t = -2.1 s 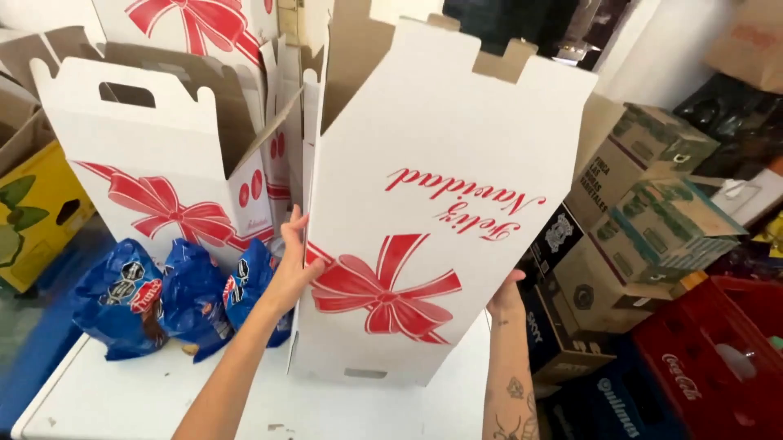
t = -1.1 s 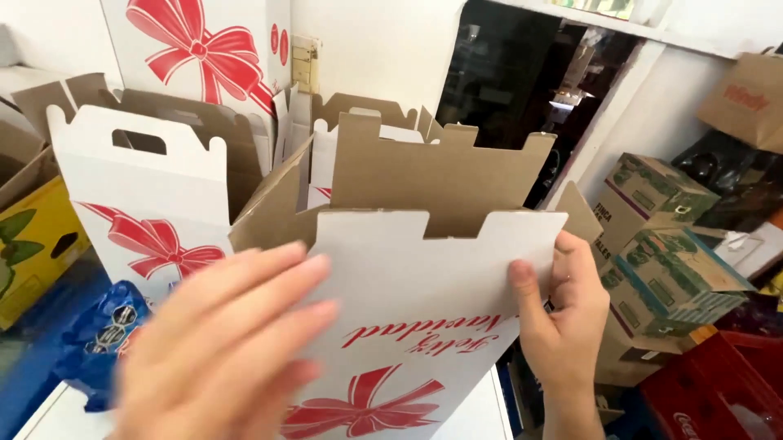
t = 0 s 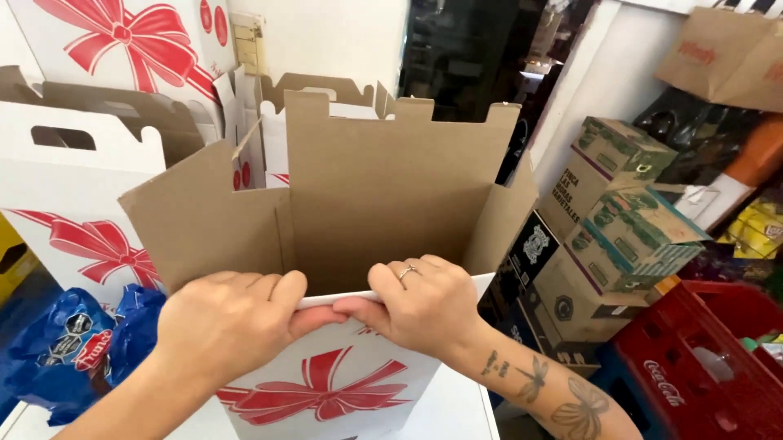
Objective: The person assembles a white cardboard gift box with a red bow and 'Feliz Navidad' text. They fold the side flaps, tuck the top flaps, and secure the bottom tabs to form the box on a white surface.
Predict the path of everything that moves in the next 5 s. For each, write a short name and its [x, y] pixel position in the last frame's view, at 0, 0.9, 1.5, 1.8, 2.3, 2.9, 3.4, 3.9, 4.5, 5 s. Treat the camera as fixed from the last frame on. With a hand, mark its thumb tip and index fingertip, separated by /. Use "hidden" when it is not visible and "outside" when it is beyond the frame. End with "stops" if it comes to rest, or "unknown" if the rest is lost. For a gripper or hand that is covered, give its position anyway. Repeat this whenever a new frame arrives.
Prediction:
white Feliz Navidad gift box with red bow: [349, 293] [348, 290] [367, 338] [357, 347] [331, 317] [350, 323] [377, 328] [390, 344] [359, 329] [352, 342]
left hand: [336, 316]/[263, 314] [326, 342]/[307, 359] [390, 426]/[337, 404] [245, 404]/[249, 376] [178, 373]/[212, 354] [255, 288]/[252, 326] [294, 309]/[247, 275] [307, 349]/[266, 362] [360, 304]/[296, 324] [252, 264]/[263, 294]
right hand: [346, 316]/[407, 306] [386, 398]/[403, 329] [622, 375]/[650, 312] [491, 352]/[444, 270] [302, 223]/[358, 229] [286, 222]/[329, 260] [337, 262]/[358, 283] [362, 335]/[368, 355] [393, 301]/[423, 322] [574, 277]/[574, 235]

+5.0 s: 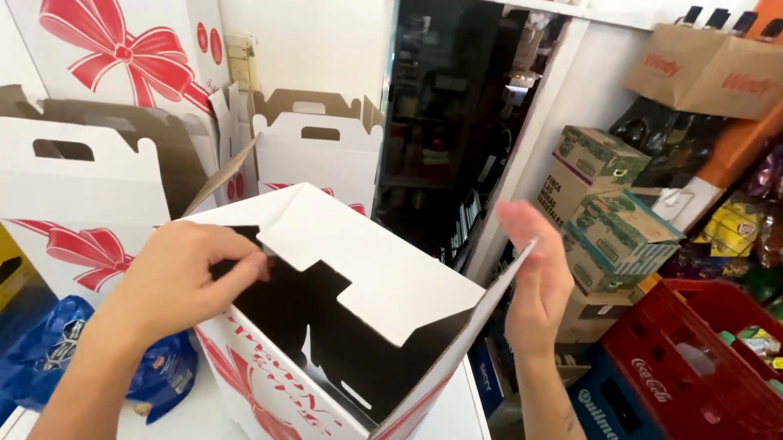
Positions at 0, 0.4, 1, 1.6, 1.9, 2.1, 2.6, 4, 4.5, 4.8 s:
white Feliz Navidad gift box with red bow: [343, 324] [316, 322] [285, 320] [303, 312] [337, 309] [366, 349] [372, 364] [362, 376] [358, 374] [375, 382]
left hand: [251, 257]/[261, 286] [368, 344]/[351, 370] [392, 407]/[373, 368] [398, 368]/[343, 394] [327, 435]/[343, 317] [314, 438]/[347, 382] outside outside/[363, 415] outside/[357, 413] outside/[376, 428]
right hand: [536, 258]/[538, 223] [498, 271]/[435, 302] [401, 326]/[367, 286] [408, 340]/[432, 339] [492, 299]/[479, 309] [473, 426]/[487, 413] outside outside outside outside

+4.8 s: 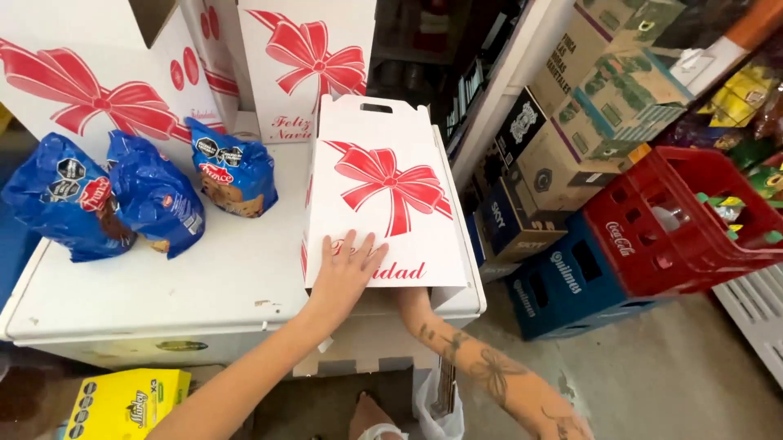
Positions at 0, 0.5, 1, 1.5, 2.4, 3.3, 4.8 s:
white Feliz Navidad gift box with red bow: [382, 214] [395, 218] [393, 223] [393, 216] [398, 221] [384, 210] [392, 210]
left hand: [362, 275]/[385, 249] [373, 266]/[392, 248] [381, 245]/[398, 230] [367, 227]/[386, 209] [394, 288]/[410, 258] [308, 320]/[306, 261] [294, 279]/[300, 222]
right hand: [398, 283]/[391, 276] [415, 272]/[414, 273] [421, 277]/[428, 283] [400, 293]/[412, 297] [430, 265]/[434, 251] [422, 304]/[429, 288] [429, 328]/[436, 324]

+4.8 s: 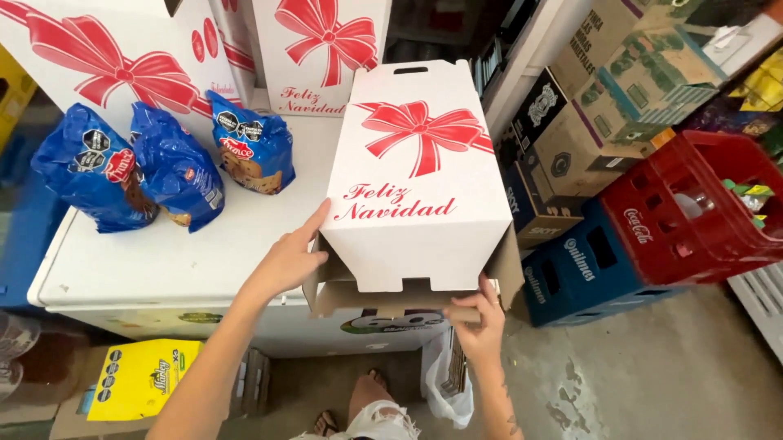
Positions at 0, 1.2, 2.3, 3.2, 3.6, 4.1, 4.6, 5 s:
white Feliz Navidad gift box with red bow: [416, 189] [444, 188] [408, 209] [406, 205] [396, 184] [401, 196] [412, 195] [436, 174]
left hand: [319, 255]/[324, 200] [332, 282]/[349, 228] [442, 346]/[422, 318] [337, 266]/[352, 226] [323, 240]/[329, 198] [327, 245]/[339, 213] [342, 209]/[346, 176] [343, 151]/[366, 116]
right hand: [449, 309]/[456, 305] [549, 251]/[592, 236] [384, 286]/[363, 265] [406, 351]/[415, 346] [426, 292]/[453, 262] [429, 287]/[437, 281] [445, 343]/[453, 318] [486, 267]/[539, 239]

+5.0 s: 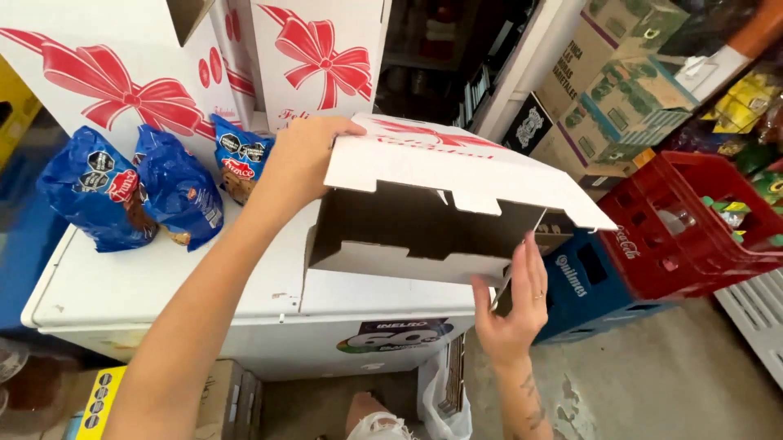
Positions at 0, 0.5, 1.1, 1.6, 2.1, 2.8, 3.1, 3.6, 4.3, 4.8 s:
white Feliz Navidad gift box with red bow: [428, 189] [424, 180] [449, 168] [402, 182] [400, 206] [448, 225] [450, 223] [404, 206] [385, 205] [395, 216]
left hand: [340, 168]/[361, 135] [316, 117]/[339, 103] [385, 255]/[384, 188] [401, 235]/[359, 193] [377, 295]/[356, 282] [389, 323]/[391, 330] [381, 310]/[382, 314] [358, 299]/[360, 292] [409, 282]/[405, 282] [402, 333]/[396, 324]
right hand: [478, 277]/[527, 249] [535, 256]/[585, 215] [541, 219]/[580, 181] [433, 276]/[453, 267] [431, 313]/[431, 312] [412, 300]/[413, 308] [429, 301]/[431, 309] [448, 340]/[447, 339] [334, 282]/[323, 296] [313, 331]/[309, 331]

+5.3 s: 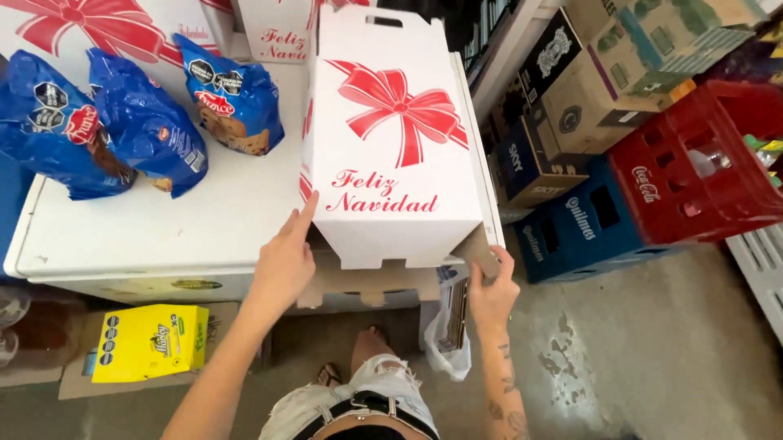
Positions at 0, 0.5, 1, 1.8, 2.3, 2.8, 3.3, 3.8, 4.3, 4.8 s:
white Feliz Navidad gift box with red bow: [389, 153] [399, 152] [413, 157] [383, 133] [396, 135] [403, 136] [418, 148] [407, 148] [394, 148] [394, 140]
left hand: [299, 251]/[313, 194] [319, 261]/[350, 214] [342, 242]/[372, 188] [348, 247]/[351, 182] [367, 220]/[369, 177] [371, 218]/[377, 183] [413, 228]/[404, 186] [386, 225]/[388, 176] [377, 222]/[375, 177] [375, 220]/[375, 177]
right hand: [475, 265]/[495, 251] [444, 268]/[441, 271] [429, 288]/[431, 271] [453, 254]/[464, 240] [449, 245]/[469, 232] [445, 234]/[463, 229] [438, 284]/[442, 282] [487, 264]/[481, 259] [439, 245]/[455, 245] [438, 235]/[459, 255]

